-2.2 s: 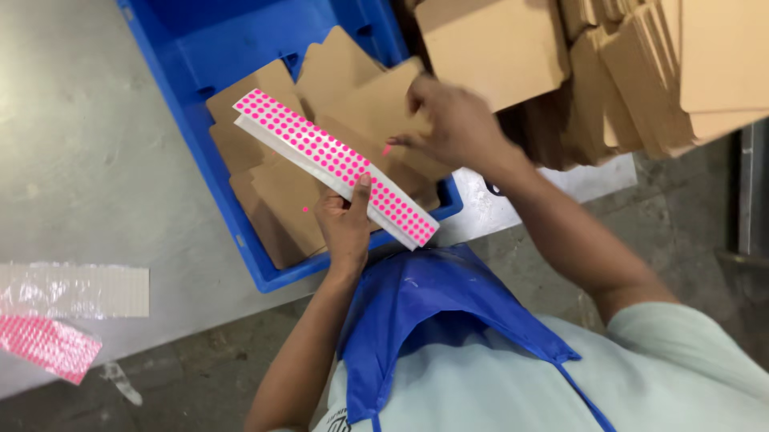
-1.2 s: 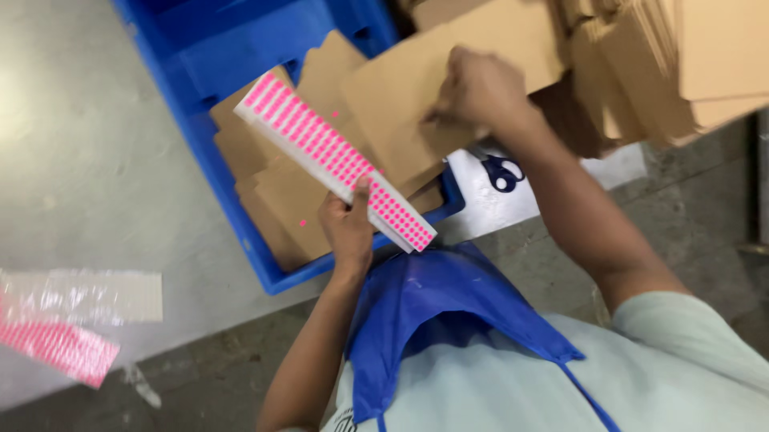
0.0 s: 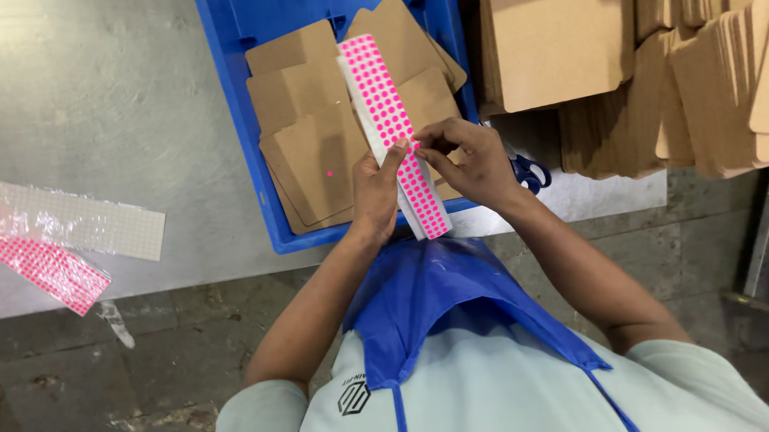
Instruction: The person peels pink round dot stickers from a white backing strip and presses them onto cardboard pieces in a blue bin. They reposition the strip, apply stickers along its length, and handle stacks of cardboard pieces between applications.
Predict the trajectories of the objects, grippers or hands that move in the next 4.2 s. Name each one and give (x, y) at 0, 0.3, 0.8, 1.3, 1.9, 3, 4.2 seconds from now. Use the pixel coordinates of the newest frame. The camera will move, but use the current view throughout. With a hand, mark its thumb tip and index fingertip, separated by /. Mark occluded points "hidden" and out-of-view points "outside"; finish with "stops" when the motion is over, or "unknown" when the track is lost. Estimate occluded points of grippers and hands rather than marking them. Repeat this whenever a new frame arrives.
white strip of pink dot stickers: (394, 138) (393, 134) (377, 146) (380, 130) (379, 135) (400, 132) (386, 133)
brown cardboard square: (559, 46) (559, 46) (562, 45) (413, 125) (413, 125) hidden hidden
left hand: (400, 142)/(410, 142) (407, 143)/(416, 147) (390, 157)/(394, 166) (398, 145)/(400, 143) (394, 149)/(396, 147) (407, 142)/(413, 141) (401, 144)/(404, 144)
right hand: (422, 154)/(421, 137) (426, 158)/(428, 149) (583, 32)/(603, 20) (416, 138)/(418, 127) (451, 121)/(459, 117) (419, 144)/(429, 142) (408, 146)/(411, 136)

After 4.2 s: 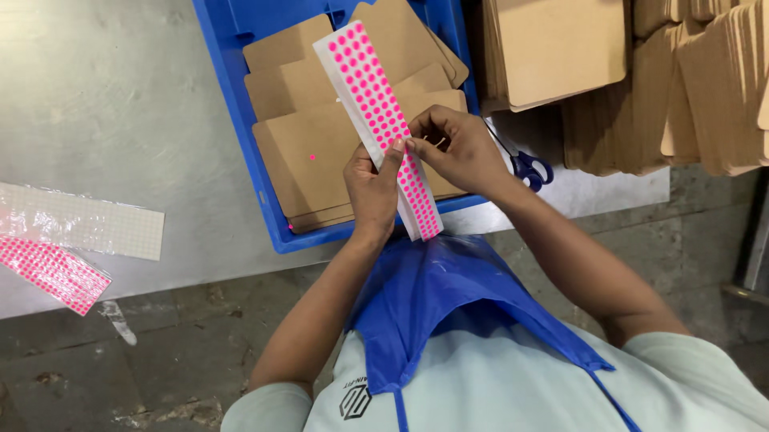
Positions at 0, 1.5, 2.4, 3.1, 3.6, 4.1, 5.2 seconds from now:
white strip of pink dot stickers: (384, 132) (381, 135) (374, 145) (390, 139) (375, 144) (397, 139) (394, 142)
brown cardboard square: hidden (561, 49) (515, 52) (422, 140) (422, 140) hidden hidden
brown cardboard square: hidden hidden hidden (549, 58) (505, 66) (427, 140) hidden
left hand: (400, 143)/(403, 143) (394, 137)/(397, 136) (378, 143)/(385, 153) (392, 134)/(399, 140) (382, 138)/(389, 144) (402, 133)/(408, 134) (402, 138)/(404, 136)
right hand: (406, 144)/(410, 134) (409, 132)/(415, 124) (525, 67)/(574, 54) (415, 148)/(424, 141) (520, 73)/(560, 45) (414, 132)/(422, 131) (421, 131)/(426, 126)

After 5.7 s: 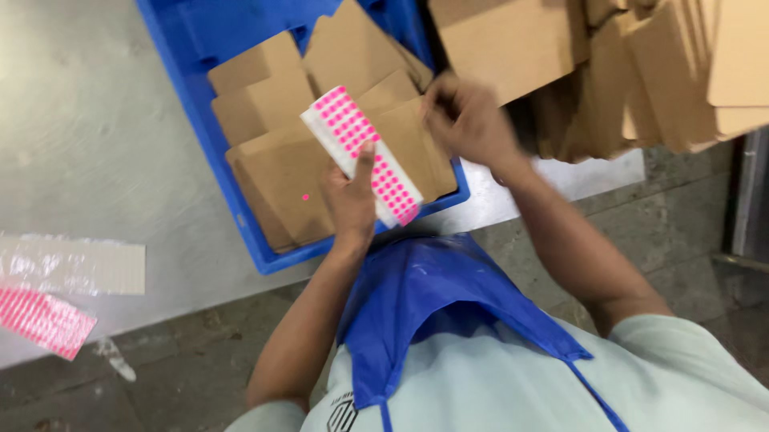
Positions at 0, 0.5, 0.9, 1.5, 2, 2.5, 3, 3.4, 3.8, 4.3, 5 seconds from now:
white strip of pink dot stickers: (364, 158) (365, 160) (373, 158) (368, 166) (364, 177) (380, 166) (371, 170) (368, 179) (377, 169) (374, 172) (384, 164)
brown cardboard square: (505, 46) (418, 98) (405, 152) (405, 152) (405, 152) hidden hidden hidden hidden hidden hidden
brown cardboard square: hidden hidden (526, 39) (526, 39) (471, 55) (408, 153) (408, 153) (408, 153) (408, 153) hidden hidden
brown cardboard square: hidden hidden hidden hidden hidden (514, 20) (514, 20) (466, 58) (450, 68) (377, 148) (377, 148)
left hand: (367, 145)/(373, 149) (368, 146)/(372, 152) (377, 144)/(380, 145) (365, 147)/(369, 158) (356, 157)/(359, 156) (380, 147)/(384, 148) (365, 151)/(369, 153) (361, 155)/(365, 157) (372, 149)/(378, 157) (371, 152)/(377, 160) (376, 129)/(384, 141)
right hand: (427, 113)/(434, 112) (446, 109)/(462, 90) (384, 141)/(394, 138) (494, 35)/(498, 36) (468, 81)/(507, 61) (389, 142)/(392, 138) (444, 91)/(451, 93) (457, 96)/(498, 68) (440, 81)/(450, 66) (431, 136)/(429, 124) (392, 140)/(402, 132)

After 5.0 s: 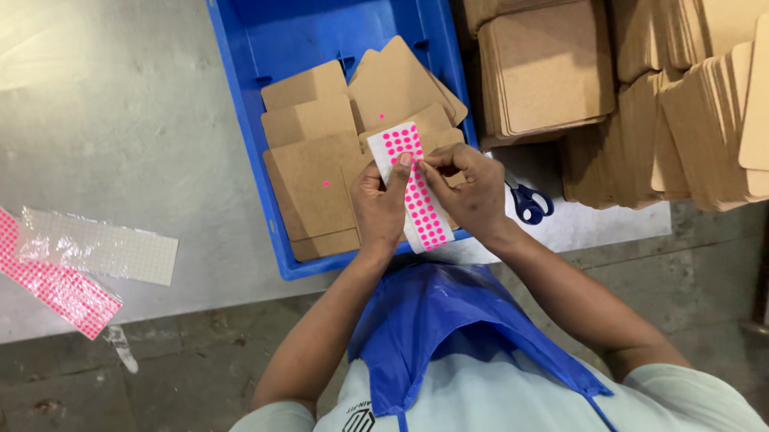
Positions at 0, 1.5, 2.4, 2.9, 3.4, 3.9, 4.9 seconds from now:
white strip of pink dot stickers: (411, 188) (411, 202) (399, 213) (413, 215) (399, 222) (405, 220) (426, 212)
brown cardboard square: hidden (546, 72) (422, 112) (412, 111) stops
brown cardboard square: hidden hidden (534, 92) (534, 92) (522, 102) (485, 122) (447, 198)
left hand: (407, 156)/(413, 167) (397, 167)/(398, 165) (389, 179)/(385, 171) (402, 177)/(399, 173) (382, 180)/(383, 184) (391, 180)/(393, 180) (414, 174)/(410, 170)
right hand: (422, 167)/(431, 160) (411, 164)/(416, 156) (432, 153)/(452, 135) (411, 173)/(415, 172) (521, 106)/(551, 92) (491, 118)/(534, 70) (434, 165)/(432, 152)

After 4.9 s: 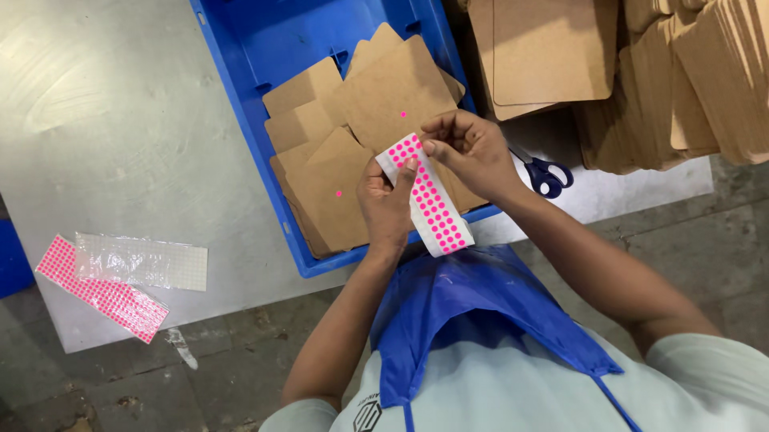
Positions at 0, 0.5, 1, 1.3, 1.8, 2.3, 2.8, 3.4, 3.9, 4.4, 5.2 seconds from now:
white strip of pink dot stickers: (428, 198) (420, 200) (408, 205) (408, 215) (343, 230) (333, 230) (337, 231) (378, 191) (419, 162) (433, 172) (449, 220)
brown cardboard square: (553, 46) (553, 46) (553, 46) (531, 40) (365, 186) (356, 187) (354, 187) (354, 187) (354, 187) (447, 126) (500, 155)
left hand: (410, 161)/(407, 157) (395, 149)/(398, 147) (378, 158)/(382, 162) (379, 168)/(383, 171) (328, 190)/(333, 193) (322, 194)/(326, 197) (339, 193)/(343, 190) (368, 162)/(367, 164) (414, 136)/(412, 139) (428, 146)/(424, 150) (435, 182)/(432, 183)
right hand: (430, 149)/(427, 136) (413, 150)/(413, 140) (481, 82)/(484, 76) (544, 48)/(570, 39) (391, 143)/(401, 141) (381, 196)/(373, 186) (351, 185)/(354, 183) (426, 159)/(432, 156) (454, 138)/(463, 130) (471, 130)/(479, 123) (529, 148)/(528, 150)

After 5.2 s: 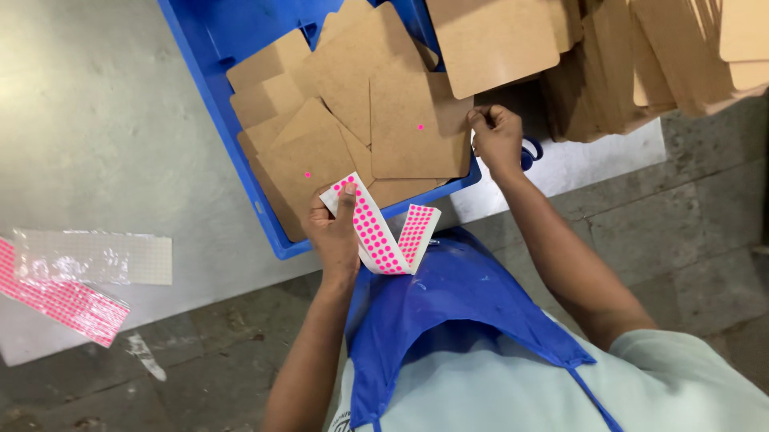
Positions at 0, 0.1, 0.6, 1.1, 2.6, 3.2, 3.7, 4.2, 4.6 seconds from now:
white strip of pink dot stickers: (376, 238) (380, 238) (366, 294) (241, 259) outside stops
brown cardboard square: (421, 126) (437, 126) (479, 130) (469, 154) outside outside outside outside outside
brown cardboard square: (308, 175) (308, 175) (308, 175) (308, 175) (308, 175) (308, 175) (308, 175) outside outside
left hand: (347, 186)/(346, 188) (349, 188)/(349, 187) (271, 221)/(285, 206) (143, 190)/(142, 203) outside outside outside outside outside
right hand: (471, 112)/(471, 116) (489, 112)/(485, 114) (548, 120)/(551, 121) (517, 154)/(513, 143) outside outside outside outside outside

